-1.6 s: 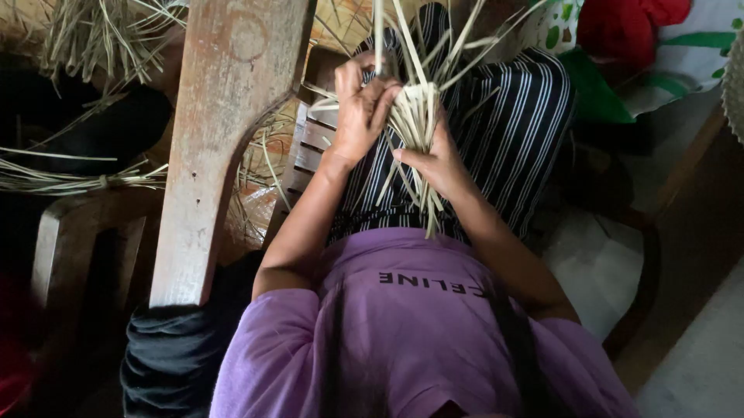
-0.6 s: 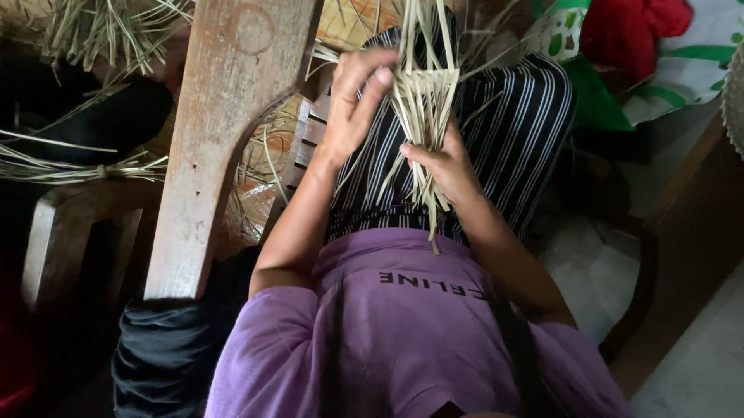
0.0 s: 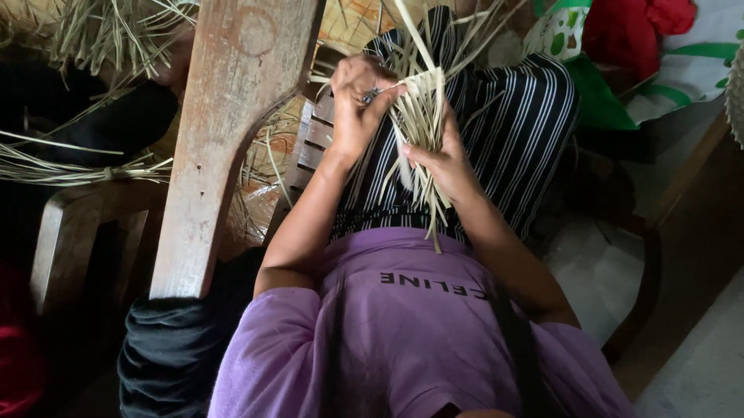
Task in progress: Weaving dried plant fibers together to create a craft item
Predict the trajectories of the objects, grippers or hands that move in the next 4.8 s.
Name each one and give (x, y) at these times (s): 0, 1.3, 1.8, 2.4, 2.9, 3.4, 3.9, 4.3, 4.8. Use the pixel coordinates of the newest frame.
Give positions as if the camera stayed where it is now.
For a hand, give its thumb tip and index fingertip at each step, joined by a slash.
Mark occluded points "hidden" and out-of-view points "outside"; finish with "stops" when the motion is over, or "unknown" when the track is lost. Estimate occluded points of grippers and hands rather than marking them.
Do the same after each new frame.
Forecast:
partly woven bundle of pale fiber strips: (420, 86) (414, 83) (416, 82) (407, 90) (409, 68) (441, 76) (466, 83) (469, 81) (467, 68)
left hand: (405, 88)/(392, 89) (399, 88)/(398, 57) (416, 85)/(410, 67) (379, 122)/(332, 97) (435, 129)/(415, 94) (450, 145)/(456, 118) (458, 147)/(468, 123) (450, 157)/(461, 139) (468, 136)/(476, 112)
right hand: (402, 148)/(429, 96) (401, 156)/(435, 100) (399, 161)/(431, 101) (399, 157)/(421, 119) (385, 176)/(414, 125) (420, 166)/(447, 99) (417, 152)/(452, 79) (435, 155)/(469, 83) (473, 136)/(520, 65)

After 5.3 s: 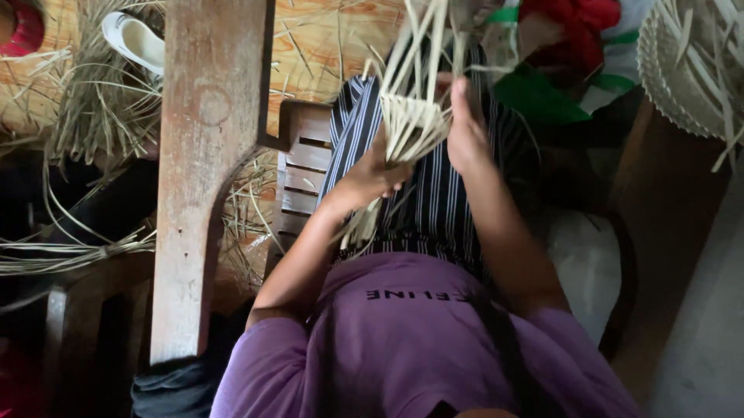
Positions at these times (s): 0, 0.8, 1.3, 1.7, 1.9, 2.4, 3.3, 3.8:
partly woven bundle of pale fiber strips: (413, 110) (412, 101) (449, 88) (405, 133) (398, 135) (405, 121) (431, 133) (437, 134)
left hand: (411, 173)/(403, 119) (436, 198)/(391, 118) outside/(410, 400) (380, 179)/(358, 151) (389, 147)/(359, 110) (405, 131)/(392, 123) (428, 137)/(426, 127) (436, 146)/(435, 126)
right hand: (465, 85)/(436, 83) (394, 137)/(394, 132) (415, 138)/(418, 134) (368, 178)/(380, 170) (370, 177)/(379, 172) (404, 197)/(419, 146) (453, 146)/(447, 137) (455, 141)/(451, 134)

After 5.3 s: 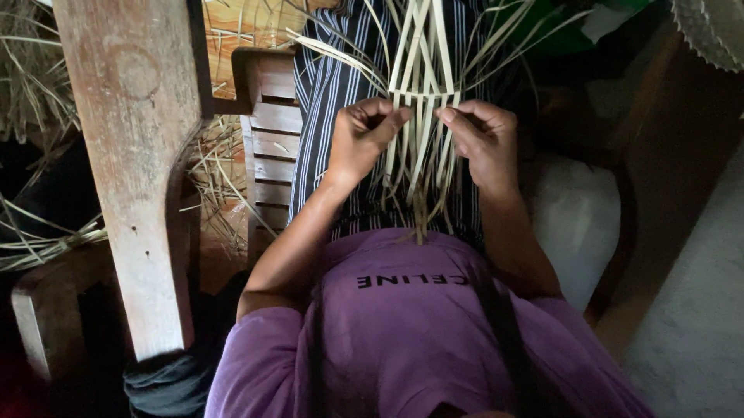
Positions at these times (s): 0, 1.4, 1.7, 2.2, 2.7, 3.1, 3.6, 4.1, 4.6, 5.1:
partly woven bundle of pale fiber strips: (423, 96) (425, 90) (427, 91) (427, 89) (430, 93) (430, 84) (413, 93) (411, 92) (418, 94) (406, 103)
left hand: (410, 113)/(407, 124) (415, 122)/(409, 114) (422, 116)/(413, 124) (421, 115)/(419, 109) (414, 100)/(419, 84) (435, 90)/(433, 88) (381, 42)/(367, 46) (377, 92)/(400, 82) (395, 85)/(413, 75) (388, 109)/(383, 108)
right hand: (442, 111)/(446, 112) (425, 120)/(435, 127) (431, 122)/(443, 123) (430, 114)/(445, 131) (446, 81)/(447, 86) (440, 75)/(442, 75) (431, 79)/(436, 83) (413, 98)/(418, 89) (416, 99)/(417, 91) (419, 99)/(419, 97)

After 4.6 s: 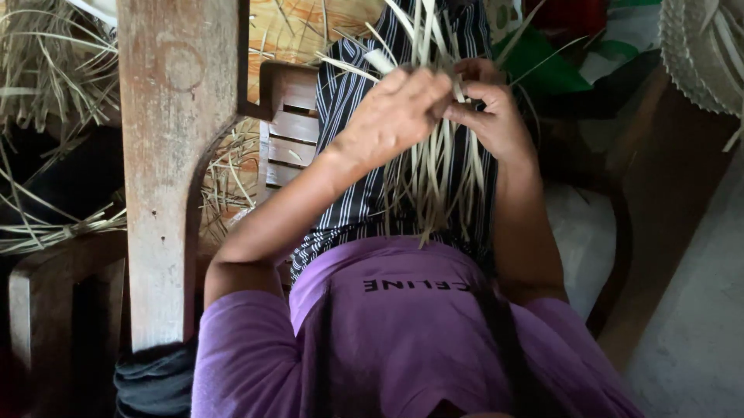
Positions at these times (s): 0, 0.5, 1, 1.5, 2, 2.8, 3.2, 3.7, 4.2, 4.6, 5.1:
partly woven bundle of pale fiber strips: (444, 103) (431, 112) (437, 107) (435, 107) (434, 104) (437, 108) (439, 100) (420, 99) (417, 107) (411, 107) (379, 111)
left hand: (425, 92)/(443, 84) (416, 114)/(410, 114) (436, 108)/(415, 114) (434, 112)/(424, 110) (433, 95)/(425, 107) (441, 110)/(435, 117) (444, 101)/(434, 113) (409, 97)/(415, 100) (410, 118)/(410, 113) (407, 108)/(410, 107) (373, 120)/(376, 111)
right hand: (441, 109)/(442, 102) (442, 110)/(442, 108) (449, 105)/(451, 101) (442, 106)/(436, 103) (440, 111)/(449, 96) (441, 97)/(448, 97) (439, 86)/(459, 85) (432, 101)/(426, 89) (434, 105)/(427, 106) (409, 119)/(416, 101) (374, 105)/(376, 106)

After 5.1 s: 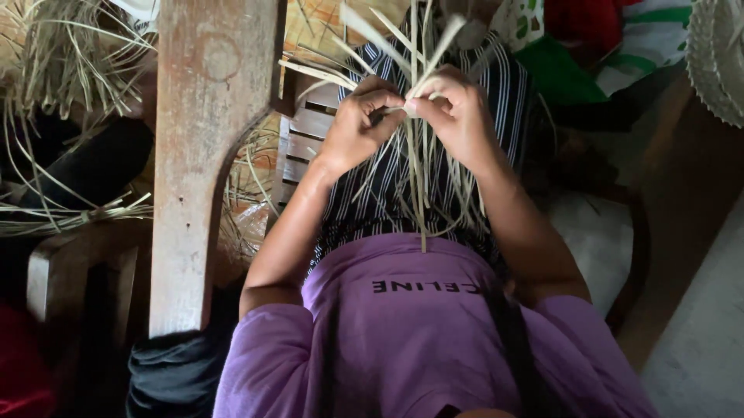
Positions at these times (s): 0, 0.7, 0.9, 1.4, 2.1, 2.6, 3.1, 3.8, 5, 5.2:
partly woven bundle of pale fiber strips: (412, 108) (413, 103) (417, 107) (492, 145) (520, 137) (428, 116) (414, 115) (420, 120) stops
left hand: (405, 116)/(409, 108) (409, 115)/(409, 107) (408, 112)/(407, 110) (488, 145)/(493, 143) (515, 141)/(519, 144) (432, 117)/(425, 127) (410, 107)/(399, 121) (413, 122)/(414, 116) (407, 117)/(390, 132) (410, 123)/(396, 134)
right hand: (408, 102)/(410, 103) (420, 95)/(418, 95) (436, 76)/(436, 80) (498, 142)/(506, 132) (526, 130)/(535, 131) (430, 122)/(428, 118) (412, 122)/(422, 115) (427, 94)/(434, 106) (403, 141)/(407, 135) (408, 143)/(409, 145)

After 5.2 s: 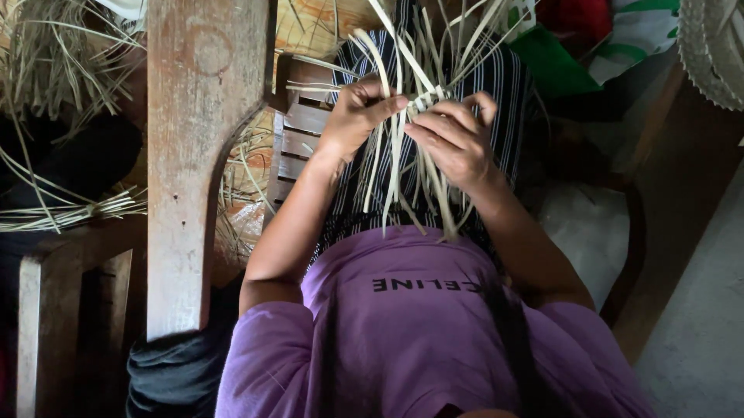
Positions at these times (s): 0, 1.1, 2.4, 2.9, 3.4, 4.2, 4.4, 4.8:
partly woven bundle of pale fiber strips: (421, 102) (422, 105) (419, 120) (416, 118) (425, 118) (443, 134) (448, 135) (455, 125)
left hand: (406, 104)/(393, 116) (415, 103)/(413, 111) (398, 97)/(398, 98) (412, 114)/(400, 114) (410, 117)/(408, 123) (427, 136)/(428, 140) (434, 138)/(433, 143) (447, 122)/(440, 137)
right hand: (405, 125)/(406, 126) (434, 115)/(434, 96) (425, 113)/(435, 107) (423, 111)/(429, 107) (436, 123)/(437, 102) (459, 91)/(494, 110) (444, 97)/(471, 113) (450, 118)/(448, 109)

